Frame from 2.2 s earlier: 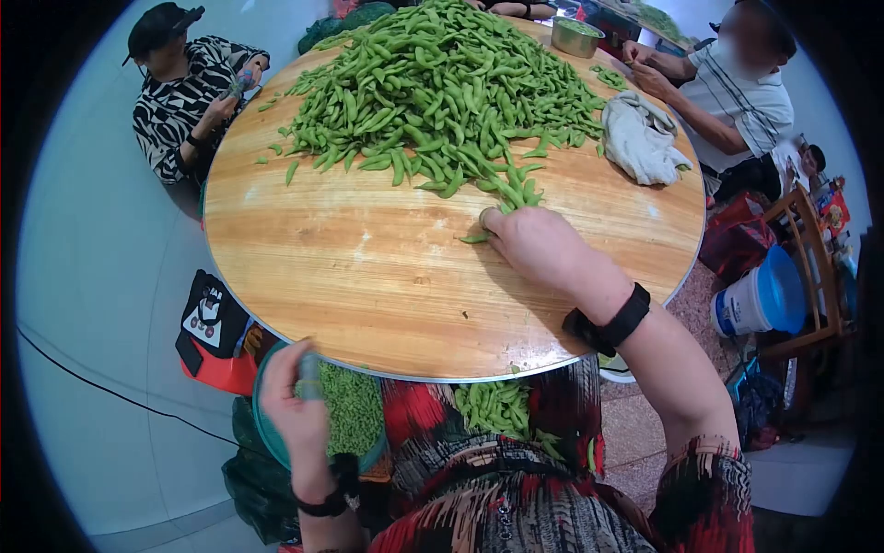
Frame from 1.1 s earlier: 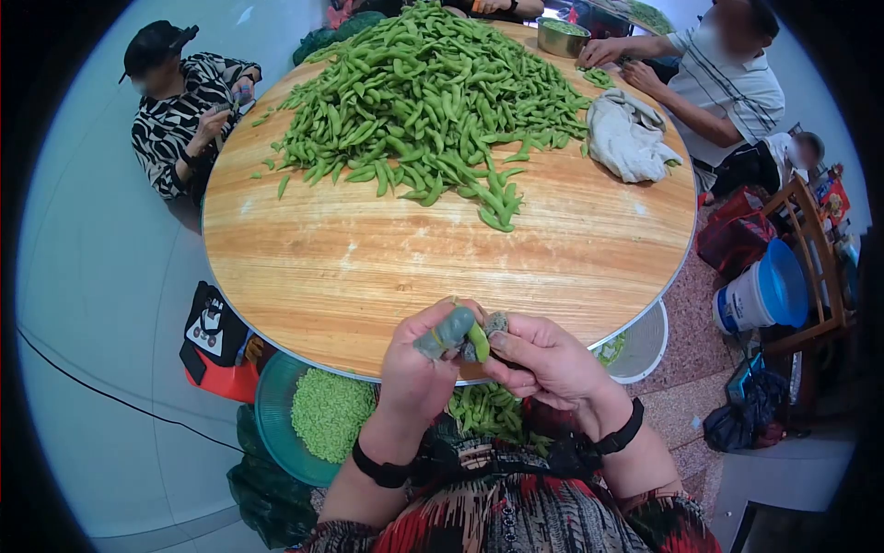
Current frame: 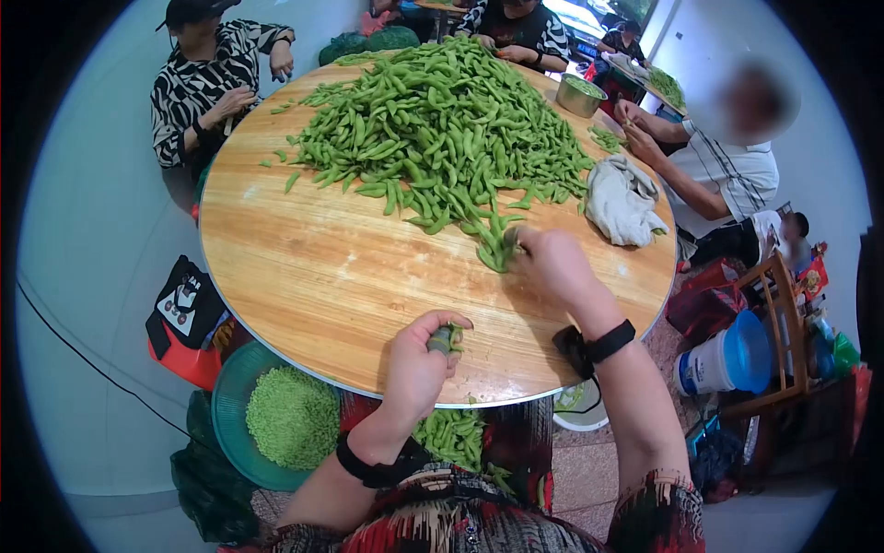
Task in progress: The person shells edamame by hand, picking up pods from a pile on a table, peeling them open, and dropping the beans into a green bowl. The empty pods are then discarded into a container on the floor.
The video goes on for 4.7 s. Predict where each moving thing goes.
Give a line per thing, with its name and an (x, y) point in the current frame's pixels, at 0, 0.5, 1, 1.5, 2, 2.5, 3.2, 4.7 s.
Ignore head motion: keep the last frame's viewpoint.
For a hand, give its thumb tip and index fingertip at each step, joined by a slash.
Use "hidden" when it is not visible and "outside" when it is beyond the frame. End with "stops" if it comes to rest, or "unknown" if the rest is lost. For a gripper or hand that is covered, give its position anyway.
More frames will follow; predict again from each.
green edamame pod: (506, 252) (493, 297) (474, 356) (472, 336) hidden hidden hidden hidden
green edamame pod: hidden (479, 266) (479, 266) (479, 266) (479, 266) (474, 265) (468, 328) (465, 341)
left hand: (452, 352)/(466, 321) (486, 356)/(497, 328) (469, 342)/(473, 339) (473, 349)/(477, 332) (465, 356)/(480, 335) (431, 321)/(432, 308) (465, 337)/(471, 322) (467, 341)/(474, 337)
right hand: (516, 255)/(523, 247) (497, 342)/(494, 355) (492, 354)/(488, 377) (493, 347)/(490, 360) (491, 323)/(489, 325) (481, 281)/(502, 276) (492, 338)/(486, 358) (504, 355)/(497, 375)

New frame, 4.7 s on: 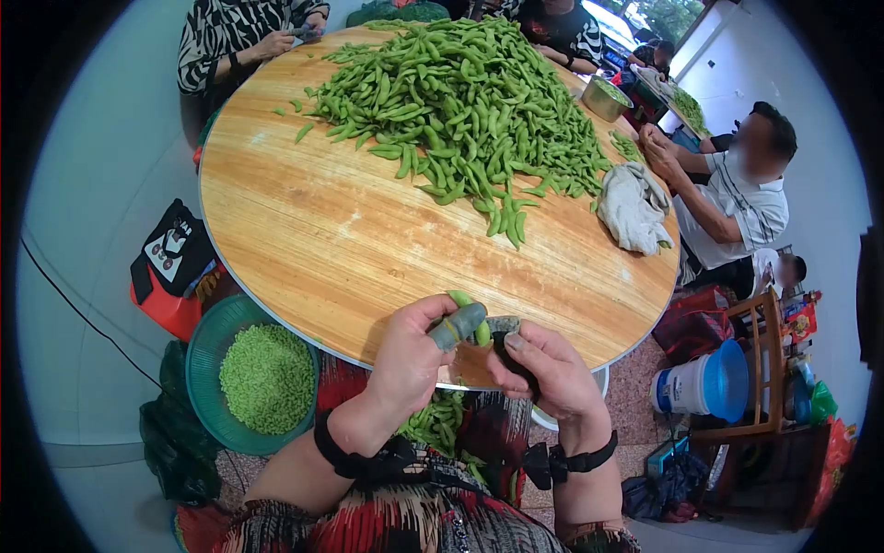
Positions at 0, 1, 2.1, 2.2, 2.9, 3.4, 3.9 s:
green edamame pod: (472, 317) (499, 300) hidden hidden hidden hidden hidden
green edamame pod: hidden hidden hidden hidden (503, 232) (475, 315) (478, 310)
left hand: (472, 318)/(480, 315) (491, 322)/(499, 283) (489, 335)/(488, 312) (485, 334)/(485, 315) (494, 351)/(507, 333) (466, 310)/(472, 301) (490, 328)/(492, 324)
right hand: (510, 338)/(500, 358) (513, 312)/(510, 318) (500, 336)/(518, 336) (494, 341)/(509, 338) (517, 239)/(525, 237) (508, 331)/(503, 361) (496, 341)/(497, 366)

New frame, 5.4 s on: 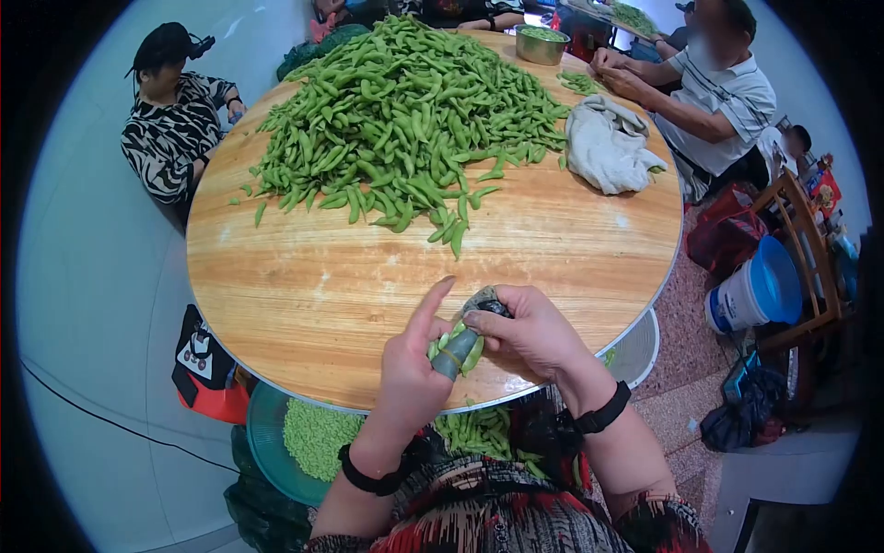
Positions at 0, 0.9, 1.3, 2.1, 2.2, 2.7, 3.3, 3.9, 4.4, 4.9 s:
green edamame pod: (471, 354) (440, 352) (440, 352) hidden hidden hidden hidden hidden hidden hidden
green edamame pod: (457, 242) (457, 242) (449, 245) (465, 341) (464, 353) (452, 342) (442, 380) (432, 413) hidden hidden
handful of shelled beans: hidden hidden hidden hidden hidden (419, 365) (327, 392) (264, 408) hidden hidden
left hand: (464, 338)/(456, 301) (412, 365)/(414, 345) (443, 388)/(456, 361) (459, 346)/(465, 342) (455, 360)/(462, 358) (453, 370)/(457, 336) (435, 375)/(452, 327) (261, 398)/(260, 385) (278, 418)/(268, 388) (458, 457)/(480, 417)
right hand: (471, 319)/(473, 330) (523, 376)/(533, 366) (468, 239)/(464, 226) (488, 356)/(493, 382) (485, 362)/(489, 389) (476, 362)/(475, 384) (447, 336)/(444, 334) (465, 412)/(467, 394) (468, 176)/(481, 160) (513, 280)/(520, 268)

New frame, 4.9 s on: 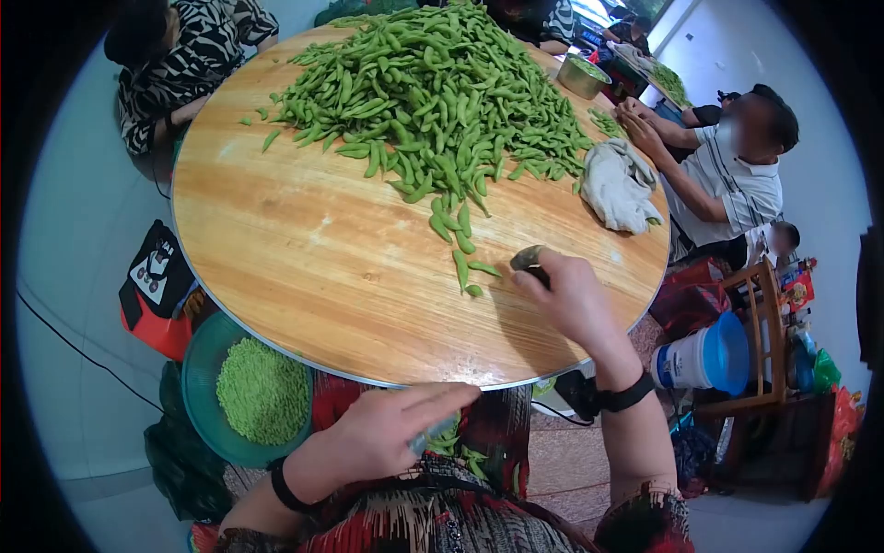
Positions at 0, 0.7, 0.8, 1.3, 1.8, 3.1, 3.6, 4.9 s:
small green edamame pod: (474, 290) (465, 340) (457, 341) hidden hidden hidden hidden hidden
green edamame pod: (485, 268) (485, 268) (485, 268) (478, 289) (448, 326) hidden hidden hidden
left hand: (437, 438)/(469, 399) (444, 339)/(455, 322) (439, 338)/(447, 324) (466, 398)/(478, 365) (444, 339)/(442, 329) (448, 374)/(459, 293) (427, 336)/(435, 319) (430, 340)/(439, 321)
right hand: (522, 276)/(529, 268) (461, 350)/(476, 338) (464, 355)/(474, 342) (495, 298)/(504, 294) (490, 350)/(478, 379) (465, 355)/(461, 361) (461, 338)/(458, 339) (482, 273)/(474, 251)

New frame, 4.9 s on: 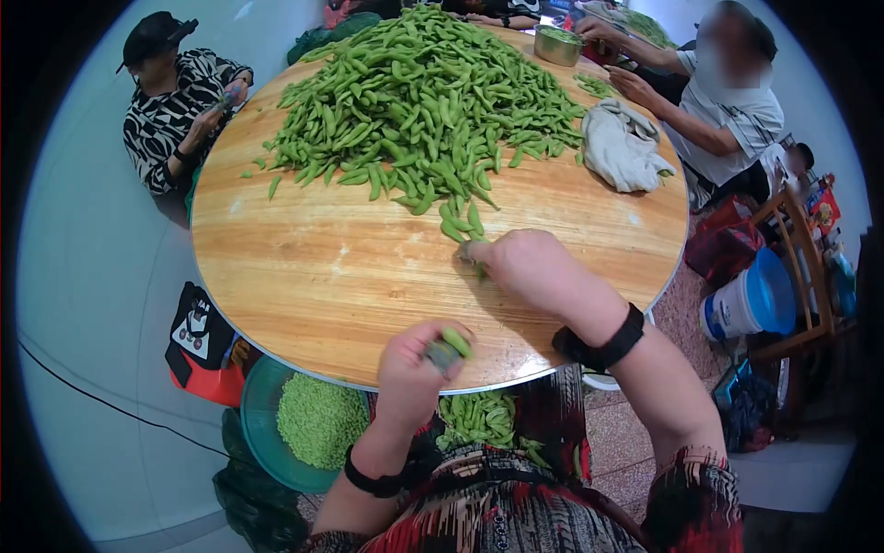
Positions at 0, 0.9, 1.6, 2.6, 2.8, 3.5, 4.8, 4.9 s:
green edamame pod: (477, 264) (474, 356) (458, 332) hidden hidden hidden hidden hidden
green edamame pod: hidden (485, 240) (485, 240) (484, 351) (487, 361) hidden hidden hidden
green edamame pod: hidden (454, 237) (454, 237) (454, 237) (454, 237) (441, 235) (491, 357) (487, 355)
left hand: (459, 344)/(464, 324) (461, 343)/(460, 341) (451, 339)/(454, 316) (468, 336)/(468, 331) (480, 357)/(478, 347) (469, 360)/(490, 334) (473, 348)/(476, 343) (474, 347)/(473, 343)
right hand: (500, 267)/(487, 248) (497, 359)/(501, 388) (476, 343)/(486, 365) (503, 351)/(504, 379) (498, 352)/(499, 377) (458, 244)/(469, 243) (515, 362)/(516, 390) (511, 364)/(510, 388)

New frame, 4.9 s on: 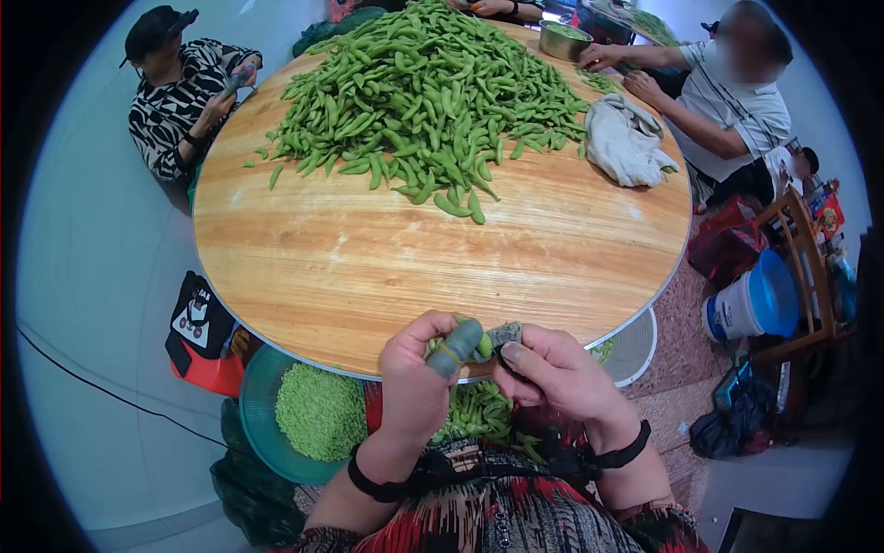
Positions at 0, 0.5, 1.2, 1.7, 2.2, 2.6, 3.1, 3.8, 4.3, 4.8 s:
green edamame pod: (481, 340) (454, 317) hidden hidden hidden hidden hidden hidden hidden hidden
green edamame pod: (475, 209) (475, 209) (466, 269) (472, 325) (466, 302) (469, 322) hidden hidden hidden hidden
green edamame pod: hidden hidden hidden (448, 208) (448, 208) (448, 208) (448, 208) (437, 251) (478, 315) (466, 326)
left hand: (470, 334)/(469, 329) (475, 329)/(469, 309) (457, 303)/(469, 279) (473, 321)/(481, 313) (484, 335)/(478, 309) (470, 337)/(459, 279) (468, 333)/(470, 293) (426, 295)/(424, 264) (467, 310)/(473, 294) (455, 319)/(457, 307)
right hand: (507, 352)/(505, 377) (482, 325)/(481, 338) (485, 282)/(496, 286) (501, 332)/(501, 356) (493, 319)/(492, 338) (473, 293)/(470, 292) (478, 288)/(471, 288) (459, 259)/(470, 259) (505, 301)/(511, 338) (483, 324)/(481, 342)

